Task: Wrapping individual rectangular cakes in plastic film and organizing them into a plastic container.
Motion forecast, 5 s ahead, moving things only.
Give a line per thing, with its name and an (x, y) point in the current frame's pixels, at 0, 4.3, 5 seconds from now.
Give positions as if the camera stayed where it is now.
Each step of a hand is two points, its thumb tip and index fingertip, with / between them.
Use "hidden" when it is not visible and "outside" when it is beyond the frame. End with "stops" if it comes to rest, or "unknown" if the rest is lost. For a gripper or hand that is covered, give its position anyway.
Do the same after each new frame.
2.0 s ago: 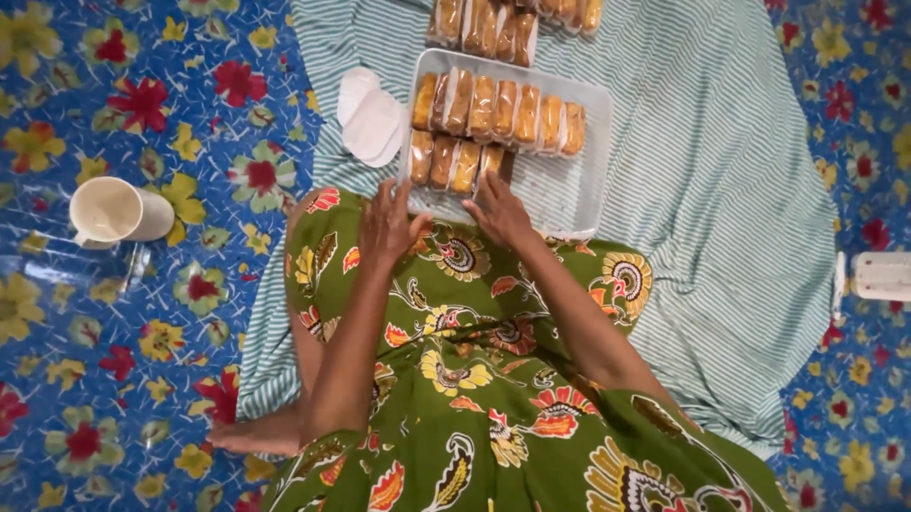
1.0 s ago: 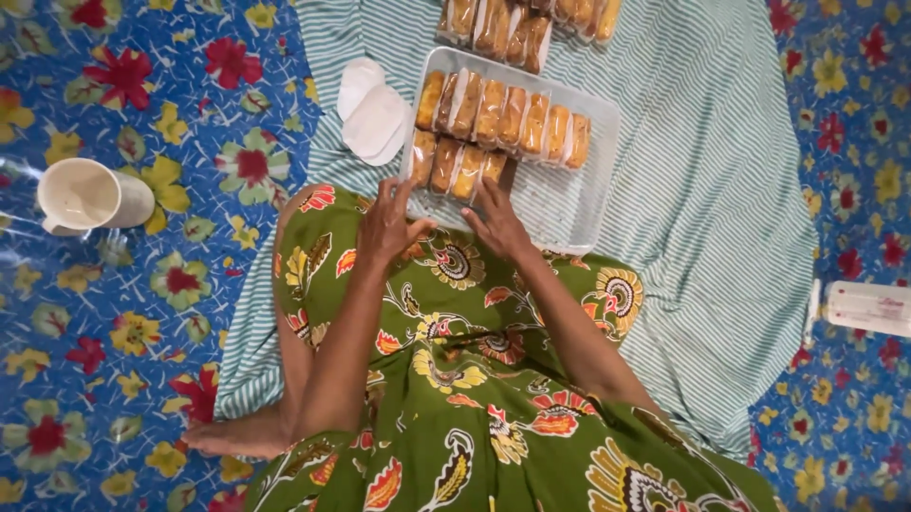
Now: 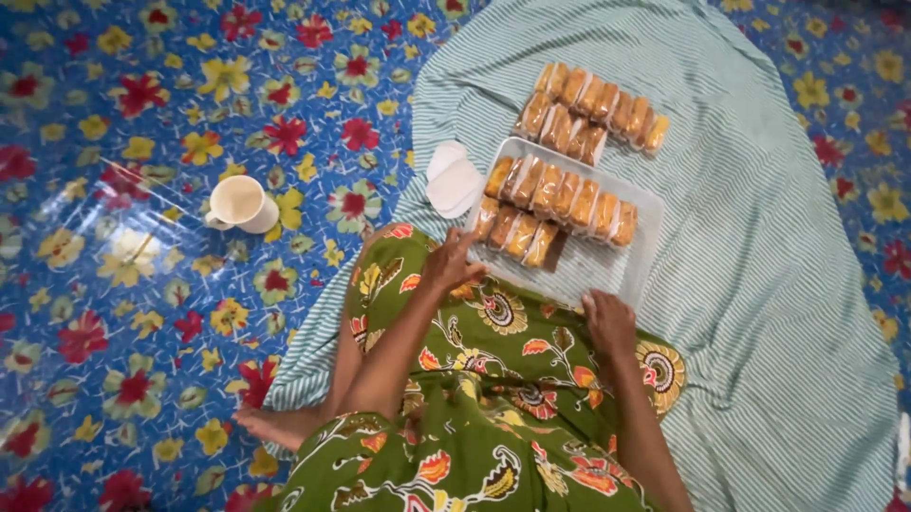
left hand: (485, 270)/(477, 238) (438, 245)/(431, 227) (432, 247)/(427, 232)
right hand: (580, 302)/(587, 295) (669, 464)/(676, 504) (656, 230)/(668, 221)

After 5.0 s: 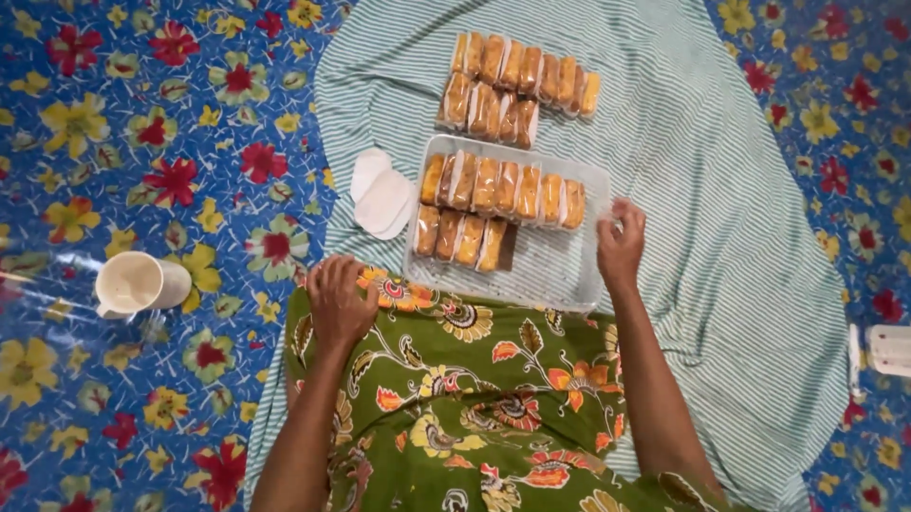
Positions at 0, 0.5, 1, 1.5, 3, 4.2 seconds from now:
wrapped yellow cake: (589, 95) (589, 95) (595, 84) (594, 87) (656, 294) (816, 362)
left hand: (370, 286)/(361, 272) (370, 276)/(361, 259) (371, 269)/(362, 252) (373, 271)/(364, 256) (410, 289)/(402, 272) (723, 276)/(733, 271)
right hand: (601, 221)/(611, 210) (601, 119)/(611, 111) (591, 97)/(596, 106) (589, 97)/(604, 103) (671, 297)/(638, 297) (823, 369)/(780, 349)

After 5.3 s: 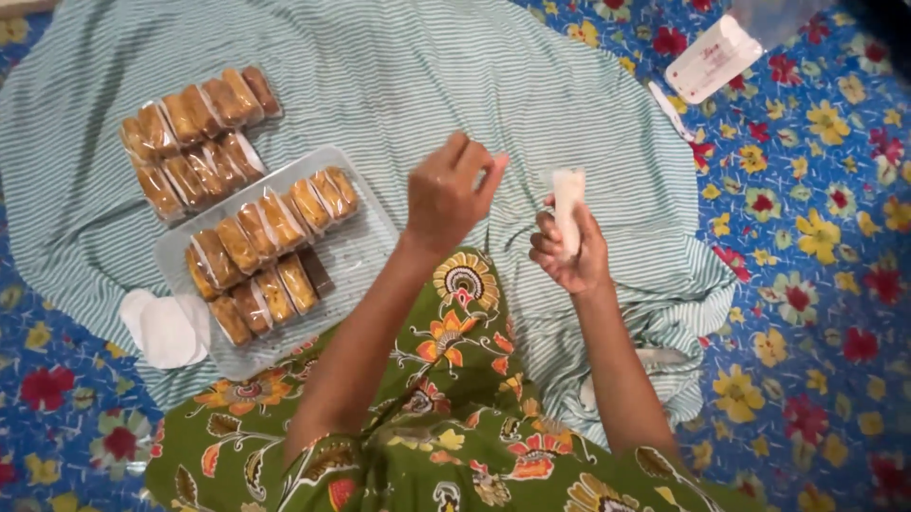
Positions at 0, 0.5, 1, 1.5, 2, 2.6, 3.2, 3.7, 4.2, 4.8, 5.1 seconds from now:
wrapped yellow cake: (568, 210) (565, 201) (570, 210) (566, 213) (568, 209) (459, 254) (405, 284) (363, 277) (355, 298) (359, 336) (355, 356)
left hand: (499, 161)/(488, 169) (497, 167)/(523, 136) (472, 167)/(476, 144) (454, 176)/(464, 153) (449, 219)/(442, 212) (463, 295)/(445, 265) (392, 334)/(379, 318) (346, 343)/(339, 341) (336, 350)/(334, 347) (356, 357)/(354, 361) (360, 367)/(346, 372)
right hand: (582, 209)/(547, 200) (581, 201)/(556, 211) (583, 205)/(556, 218) (579, 212)/(552, 225) (575, 209)/(547, 211) (469, 255)/(446, 246) (402, 281)/(404, 266) (374, 261)/(354, 248) (366, 273)/(343, 264) (355, 319)/(335, 312) (333, 359)/(330, 332)

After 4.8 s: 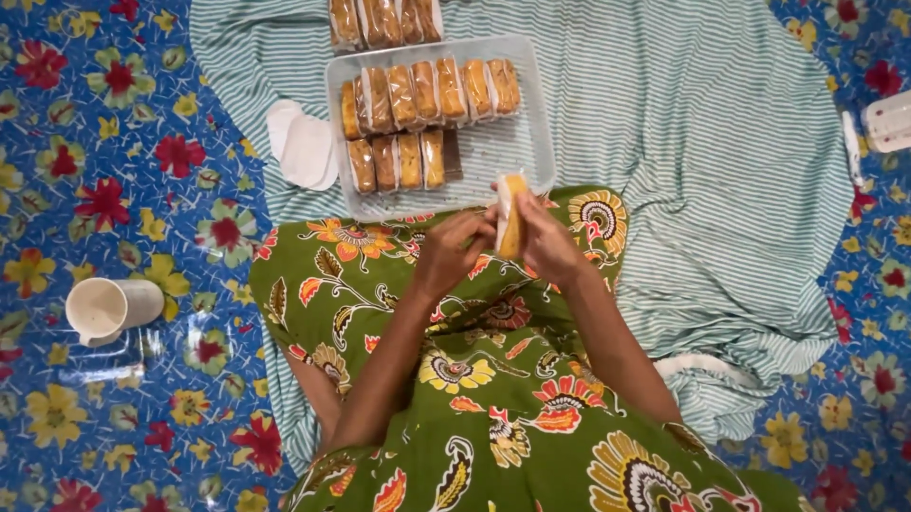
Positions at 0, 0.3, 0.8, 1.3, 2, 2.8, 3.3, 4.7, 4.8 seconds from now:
wrapped yellow cake: (510, 216) (496, 234) (480, 242) (477, 227) (474, 238) (479, 248) (490, 244) stops
left hand: (492, 237)/(492, 238) (485, 249)/(474, 248) (470, 238)/(451, 242) (451, 210)/(445, 201) (460, 212)/(449, 194) (445, 209)/(445, 206) (463, 219)/(465, 213) (482, 229)/(459, 195) (473, 222)/(455, 195)
right hand: (523, 196)/(496, 185) (496, 221)/(484, 201) (461, 256)/(462, 211) (456, 271)/(463, 208) (464, 287)/(464, 224) (474, 299)/(472, 248) (483, 295)/(476, 245) (480, 292)/(480, 234) (480, 294)/(479, 237)

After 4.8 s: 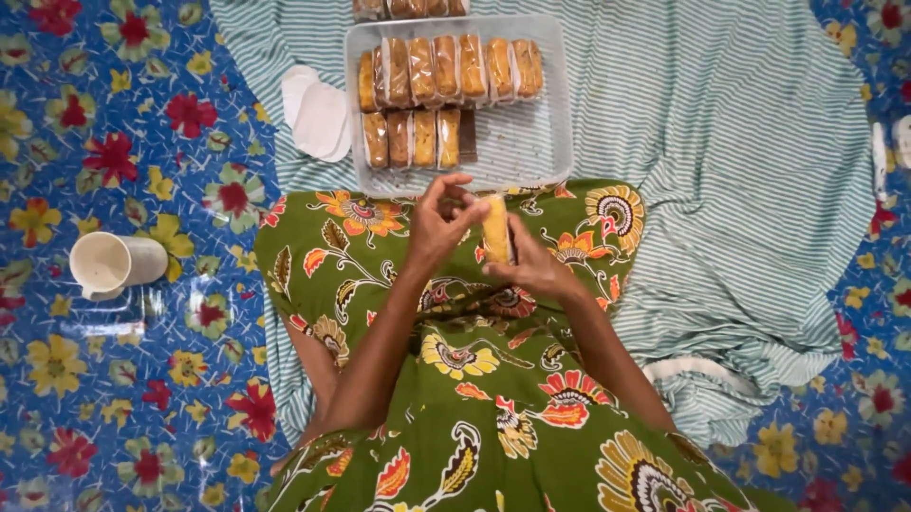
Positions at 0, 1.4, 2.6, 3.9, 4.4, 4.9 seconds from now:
wrapped yellow cake: (495, 229) (514, 181) (479, 141) (470, 140) stops
left hand: (484, 208)/(468, 179) (482, 203)/(470, 184) (329, 203)/(320, 187) (314, 204)/(310, 197) (369, 187)/(353, 157) (363, 159)/(348, 131)
right hand: (485, 281)/(489, 224) (509, 189)/(506, 177) (474, 152)/(480, 144) (472, 149)/(485, 130) (522, 108)/(526, 95) outside

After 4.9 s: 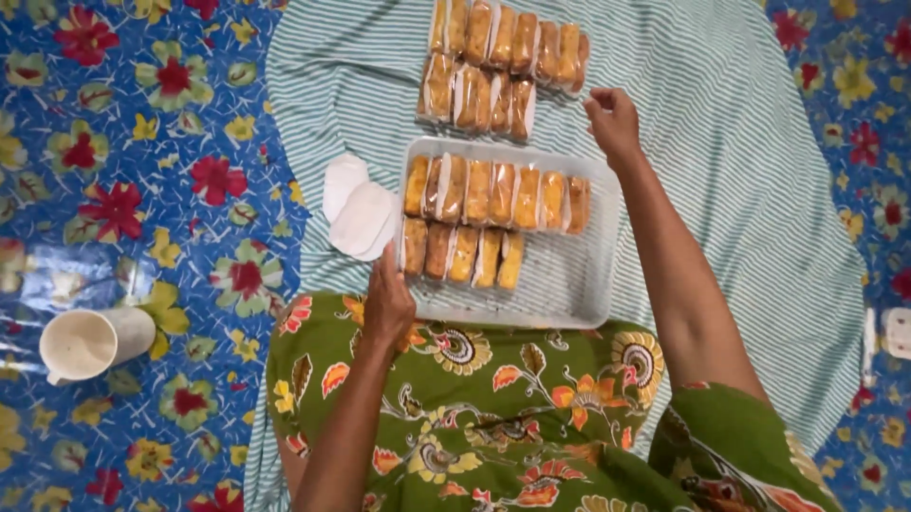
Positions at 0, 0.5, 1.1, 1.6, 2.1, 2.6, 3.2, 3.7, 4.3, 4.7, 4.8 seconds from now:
wrapped golden-brown cake: (568, 54) (569, 44) (567, 42) (584, 49) (600, 218) (562, 356) (562, 395) (575, 395) (568, 407) (572, 415) (567, 409)
left hand: (400, 277)/(389, 244) (403, 268)/(391, 237) (402, 270)/(391, 240) (403, 268)/(391, 239) (405, 280)/(395, 249) (436, 304)/(424, 280) (490, 372)/(543, 360) (529, 372)/(570, 372) (530, 359)/(566, 362) (542, 380)/(571, 376) (520, 364)/(555, 354)
right hand: (586, 100)/(591, 93) (565, 61)/(570, 58) (557, 61)/(562, 48) (583, 78)/(588, 68) (599, 236)/(569, 204) (543, 387)/(549, 345) (540, 430)/(556, 371) (564, 423)/(587, 363) (553, 431)/(571, 370) (551, 445)/(556, 379) (554, 446)/(555, 381)

